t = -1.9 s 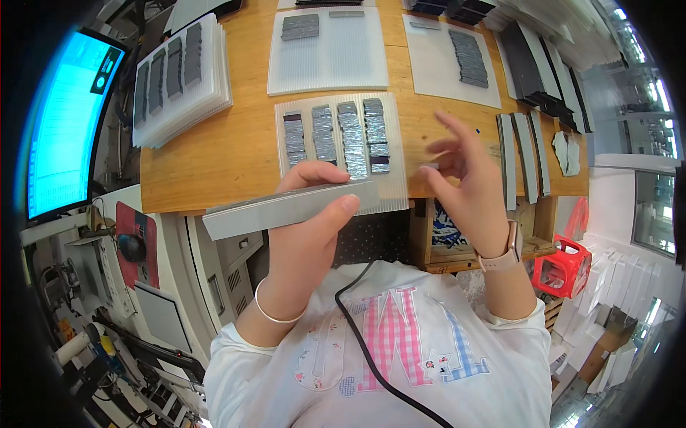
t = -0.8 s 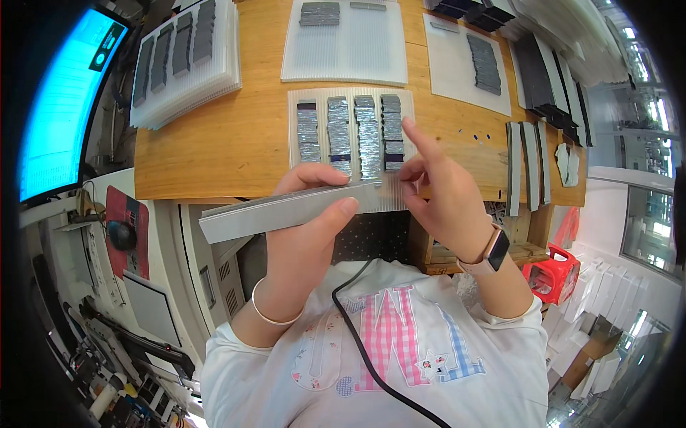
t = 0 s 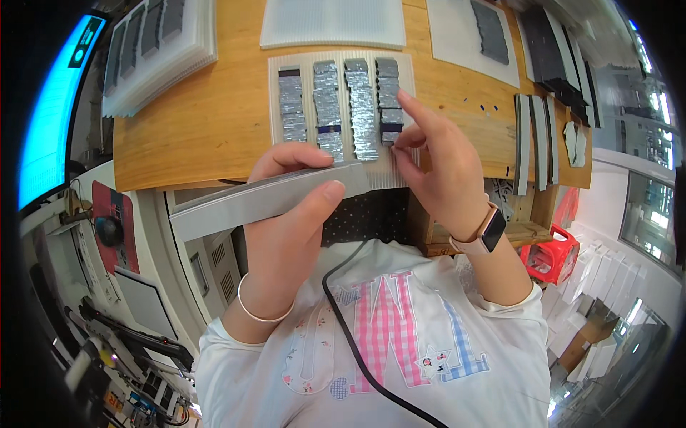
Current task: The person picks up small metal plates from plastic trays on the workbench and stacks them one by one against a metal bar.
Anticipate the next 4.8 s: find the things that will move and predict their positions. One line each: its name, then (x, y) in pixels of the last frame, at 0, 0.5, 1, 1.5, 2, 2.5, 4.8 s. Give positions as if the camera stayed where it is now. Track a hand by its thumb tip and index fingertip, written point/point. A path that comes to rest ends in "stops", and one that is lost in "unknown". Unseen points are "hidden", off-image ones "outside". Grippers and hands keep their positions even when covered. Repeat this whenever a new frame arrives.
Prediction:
stack of long grey metal strips: (270, 199) (291, 209) (327, 227) (319, 226) (311, 236) (298, 237) hidden
small grey metal plates: hidden hidden (411, 218) (423, 215) (427, 163) (399, 143) (396, 143)
left hand: (337, 188)/(318, 156) (350, 205)/(331, 170) (388, 232)/(373, 201) (383, 231)/(368, 200) (371, 238)/(360, 213) (357, 239)/(345, 214) unknown
right hand: (408, 149)/(404, 97) (401, 185)/(402, 150) (417, 232)/(416, 198) (430, 228)/(433, 204) (435, 169)/(444, 156) (410, 148)/(417, 131) (414, 150)/(419, 145)

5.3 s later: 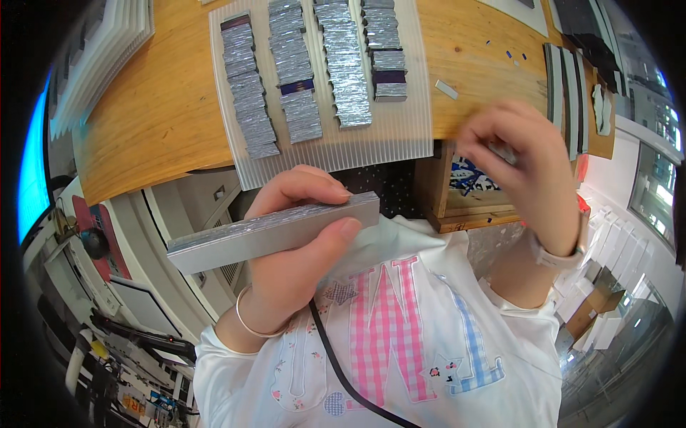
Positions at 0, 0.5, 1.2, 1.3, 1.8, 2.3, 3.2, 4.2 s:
stack of long grey metal strips: (272, 232) (262, 238) (248, 247) (246, 246) (250, 240) (298, 173) (531, 91) (554, 68)
tiny silver metal plate: (447, 89) (443, 88) (393, 106) (394, 105) (401, 95) hidden hidden hidden
right hand: (476, 144)/(478, 137) (459, 105)/(465, 97) (408, 108)/(416, 102) (409, 107)/(416, 100) (419, 99)/(425, 92) (421, 175)/(434, 88) (492, 145)/(482, 90) (506, 142)/(492, 87)

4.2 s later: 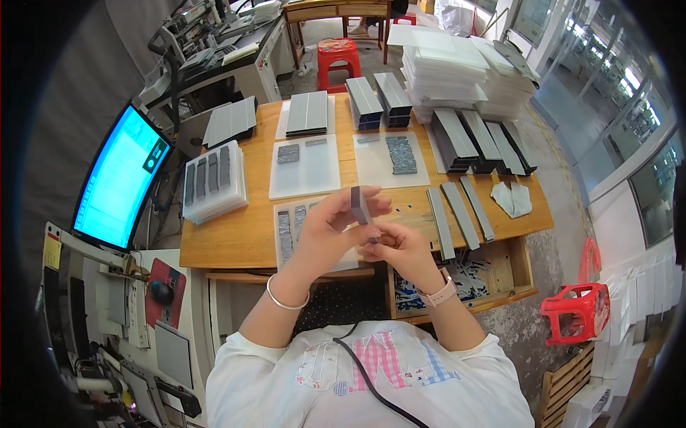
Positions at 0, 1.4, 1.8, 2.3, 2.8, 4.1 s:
stack of long grey metal strips: (361, 210) (293, 259) (295, 271) (293, 272) (279, 272) (289, 284)
small grey metal plates: hidden hidden hidden (337, 271) (349, 255) (341, 250)
left hand: (377, 233)/(374, 190) (329, 265)/(328, 252) (328, 278)/(330, 266) (325, 277)/(328, 266) (316, 276)/(316, 264) (330, 279)/(326, 269)
right hand: (372, 245)/(366, 227) (339, 263)/(339, 253) (339, 278)/(338, 269) (337, 279)/(336, 270) (352, 263)/(353, 253) (348, 255)/(345, 247)

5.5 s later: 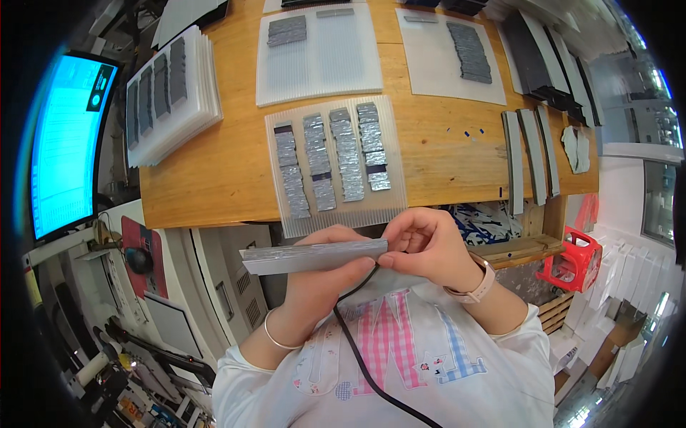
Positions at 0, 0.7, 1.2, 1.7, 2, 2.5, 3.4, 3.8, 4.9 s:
stack of long grey metal strips: (313, 257) (297, 256) (293, 246) (293, 244) (293, 243) (296, 260) (304, 263) (295, 233) (300, 237)
small grey metal plates: (382, 246) (389, 201) (382, 193) (382, 193) (383, 192) (380, 193) hidden hidden hidden
small grey metal plates: hidden hidden hidden hidden hidden hidden (367, 258) (375, 233) (351, 126)
left hand: (369, 259)/(366, 245) (357, 254)/(353, 237) (354, 242)/(347, 228) (353, 241)/(343, 225) (354, 240)/(344, 225) (355, 260)/(351, 245) (351, 269)/(352, 252) (345, 247)/(347, 228) (352, 257)/(355, 242)
right hand: (387, 260)/(385, 240) (399, 209)/(397, 195) (395, 204)/(392, 187) (394, 202)/(389, 183) (394, 202)/(388, 183) (384, 252)/(377, 223) (369, 274)/(366, 253) (372, 239)/(375, 222) (371, 132)/(359, 119)

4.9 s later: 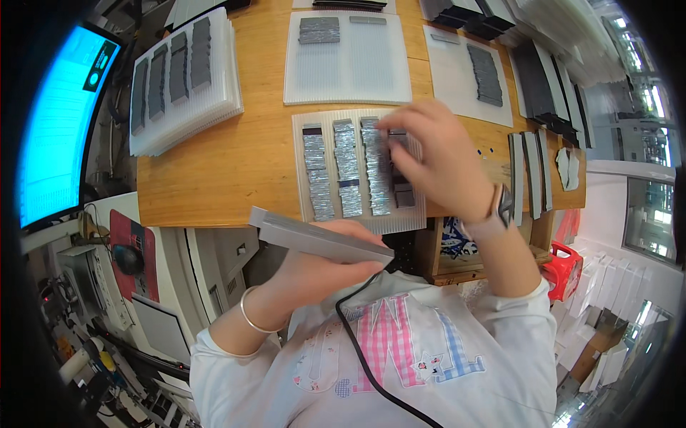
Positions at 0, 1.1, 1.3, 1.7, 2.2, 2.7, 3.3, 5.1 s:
stack of long grey metal strips: (325, 243) (346, 248) (357, 244) (361, 243) (362, 241) (341, 261) (301, 260) (293, 245)
small grey metal plates: (384, 136) (384, 116) (388, 118) (389, 125) (391, 127) (378, 118) (335, 126) hidden
left hand: (377, 264)/(380, 249) (396, 264)/(401, 250) (410, 262)/(414, 246) (416, 255)/(417, 238) (414, 255)/(418, 239) (397, 271)/(400, 256) (360, 263)/(360, 247) (350, 262)/(348, 245)
right hand: (403, 144)/(393, 130) (396, 113)/(392, 109) (400, 116)/(396, 112) (400, 123)/(396, 120) (403, 129)/(398, 125) (390, 120)/(387, 117) (346, 123)/(346, 121) (293, 162)/(288, 153)

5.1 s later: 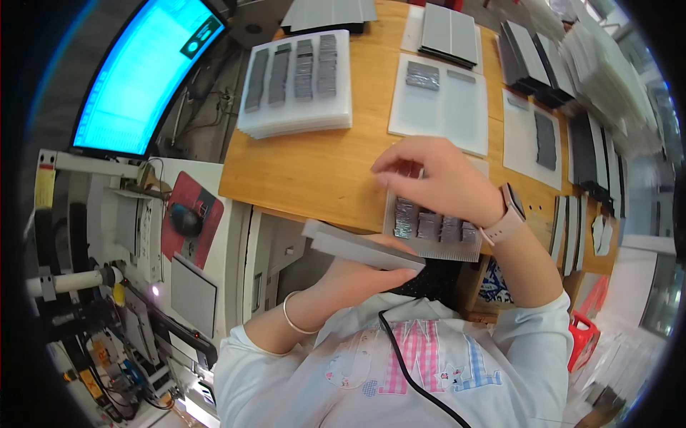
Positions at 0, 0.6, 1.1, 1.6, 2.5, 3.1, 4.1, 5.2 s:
stack of long grey metal strips: (364, 249) (406, 261) (393, 254) (435, 227) (533, 184) (549, 187) (551, 194) (422, 238)
single thin grey metal strip: hidden hidden hidden hidden (526, 177) (524, 199) (519, 205) (532, 211)
left hand: (410, 273)/(411, 259) (436, 299)/(441, 286) (434, 289)/(435, 273) (481, 242)/(479, 231) (549, 214)/(542, 203) (536, 205)/(529, 205) (516, 186)/(518, 167) (454, 250)/(450, 232)
right hand: (389, 180)/(384, 171) (381, 228)/(377, 222) (408, 228)/(399, 205) (475, 252)/(490, 219) (527, 221)/(529, 203) (540, 219)/(542, 203) (542, 226)/(544, 210) (465, 261)/(470, 242)

